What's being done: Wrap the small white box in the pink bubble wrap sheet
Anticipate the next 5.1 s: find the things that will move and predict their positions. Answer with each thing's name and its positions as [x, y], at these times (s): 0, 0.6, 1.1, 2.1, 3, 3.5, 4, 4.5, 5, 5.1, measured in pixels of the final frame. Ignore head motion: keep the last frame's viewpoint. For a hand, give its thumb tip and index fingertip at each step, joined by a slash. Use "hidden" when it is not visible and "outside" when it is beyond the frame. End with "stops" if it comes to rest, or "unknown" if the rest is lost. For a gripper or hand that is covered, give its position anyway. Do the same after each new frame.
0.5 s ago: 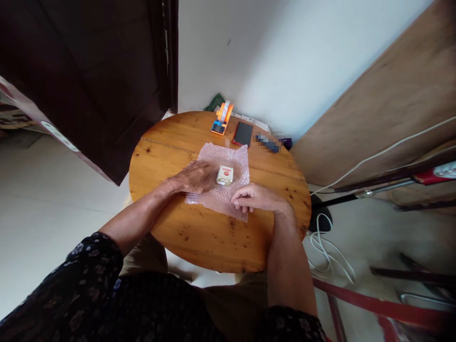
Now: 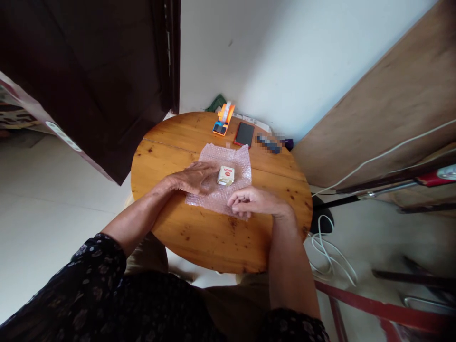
left hand: [207, 194]/[221, 170] [206, 194]/[220, 170] [209, 186]/[222, 169] [209, 186]/[220, 173] [209, 185]/[220, 174] [208, 182]/[218, 176] [209, 181]/[215, 177] unknown
right hand: [230, 209]/[228, 207] [237, 186]/[236, 188] [237, 180]/[236, 175] [228, 182]/[226, 170] [236, 182]/[234, 181] [232, 203]/[231, 194] [231, 205]/[227, 197] [227, 204]/[228, 200] stops

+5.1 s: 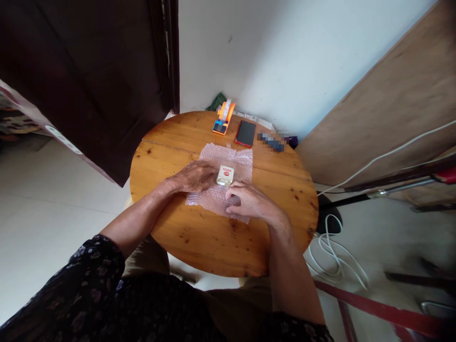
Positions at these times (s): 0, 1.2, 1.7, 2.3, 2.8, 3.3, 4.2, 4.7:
right hand: [228, 207]/[229, 203] [229, 196]/[230, 201] [229, 196]/[228, 196] [233, 184]/[232, 189] [236, 178]/[235, 183] [230, 183]/[229, 187] [228, 184]/[229, 164] [235, 190]/[236, 185]

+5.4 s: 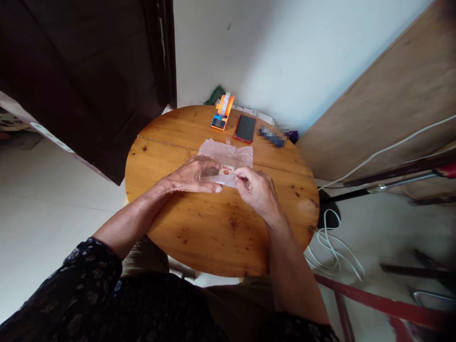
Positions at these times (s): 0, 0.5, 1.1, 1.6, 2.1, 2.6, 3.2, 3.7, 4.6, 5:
small white box with red logo: [226, 174] [226, 175] [222, 181] [221, 183] [222, 183] [222, 182] [221, 183] [215, 182] stops
pink bubble wrap sheet: [224, 166] [225, 166] [227, 174] [226, 176] [224, 175] [224, 175] [220, 172] stops
left hand: [219, 188]/[221, 172] [215, 170]/[214, 172] [218, 172]/[213, 173] [219, 174]/[218, 172] [219, 172]/[218, 171] [219, 172]/[217, 171] [219, 171]/[218, 170] [209, 172]/[209, 168] [205, 175]/[198, 173] [209, 174]/[206, 170]
right hand: [237, 179]/[231, 179] [233, 175]/[233, 168] [229, 176]/[232, 180] [231, 178]/[233, 180] [235, 178]/[228, 172] [228, 175]/[227, 171] [228, 178]/[219, 181] [219, 183]/[210, 176] [217, 180]/[210, 178] [218, 181]/[210, 174]

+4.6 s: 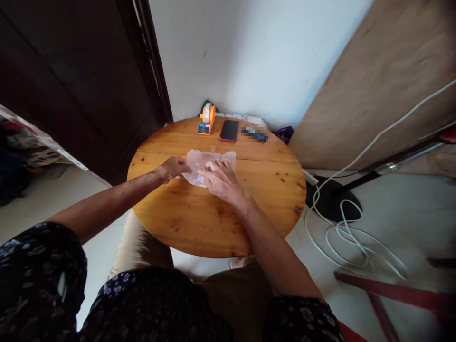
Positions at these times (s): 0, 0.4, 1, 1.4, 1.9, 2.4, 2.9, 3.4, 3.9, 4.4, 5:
small white box with red logo: [202, 177] [203, 178] [205, 178] [210, 178] [215, 179] [214, 179] [212, 178] stops
pink bubble wrap sheet: [207, 168] [207, 167] [211, 165] [216, 166] [218, 170] [216, 167] [213, 165] [211, 167] stops
left hand: [194, 173]/[186, 171] [196, 171]/[193, 168] [201, 168]/[201, 167] [205, 174]/[209, 171] [207, 174]/[213, 171] [211, 175]/[215, 173] [213, 177]/[216, 173] [208, 175]/[212, 167] [212, 177]/[213, 170] [210, 182]/[214, 167] [210, 181]/[215, 176]
right hand: [203, 175]/[198, 175] [204, 175]/[198, 172] [206, 176]/[202, 164] [212, 177]/[206, 160] [226, 173]/[229, 169] unknown

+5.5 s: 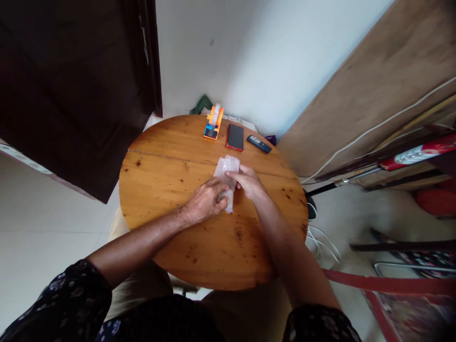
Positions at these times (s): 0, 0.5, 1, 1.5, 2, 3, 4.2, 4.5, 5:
pink bubble wrap sheet: [226, 184] [226, 177] [226, 194] [225, 196] [222, 194] [222, 195] [219, 193] stops
left hand: [224, 198]/[229, 192] [221, 193]/[228, 185] [221, 191]/[220, 174] [214, 200]/[225, 188] [223, 192]/[223, 188] [226, 191]/[224, 184] [216, 184]/[218, 182] stops
right hand: [223, 173]/[227, 171] [225, 168]/[227, 164] [229, 195]/[227, 195] [226, 198]/[221, 193] [224, 185]/[222, 184] [225, 178]/[225, 182] [224, 180]/[218, 180] [222, 184]/[217, 187] [222, 188]/[217, 190]

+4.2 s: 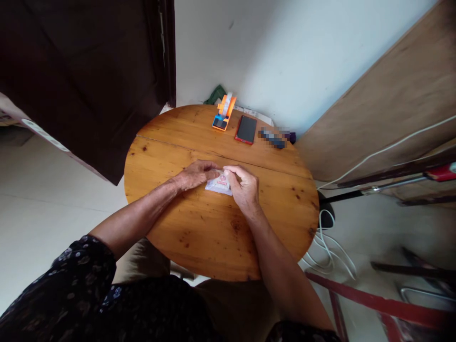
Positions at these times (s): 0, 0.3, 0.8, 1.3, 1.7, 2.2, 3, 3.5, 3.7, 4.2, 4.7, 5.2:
left hand: [219, 174]/[221, 173] [218, 173]/[219, 175] [218, 172]/[218, 174] [218, 171]/[218, 173] [218, 171]/[218, 171] [214, 170]/[214, 170] [207, 165]/[210, 163] [215, 171]/[215, 166] [217, 172]/[216, 163] [221, 177]/[217, 159] [222, 182]/[224, 158] [223, 184]/[228, 161]
right hand: [227, 170]/[220, 171] [224, 174]/[219, 177] [224, 179]/[219, 181] [234, 173]/[228, 175] [226, 179]/[219, 178] [229, 177]/[222, 177] [232, 177]/[228, 164] [230, 168]/[230, 162] [232, 163]/[229, 161] [228, 171]/[228, 160] [229, 170]/[231, 161] [231, 168]/[232, 164]

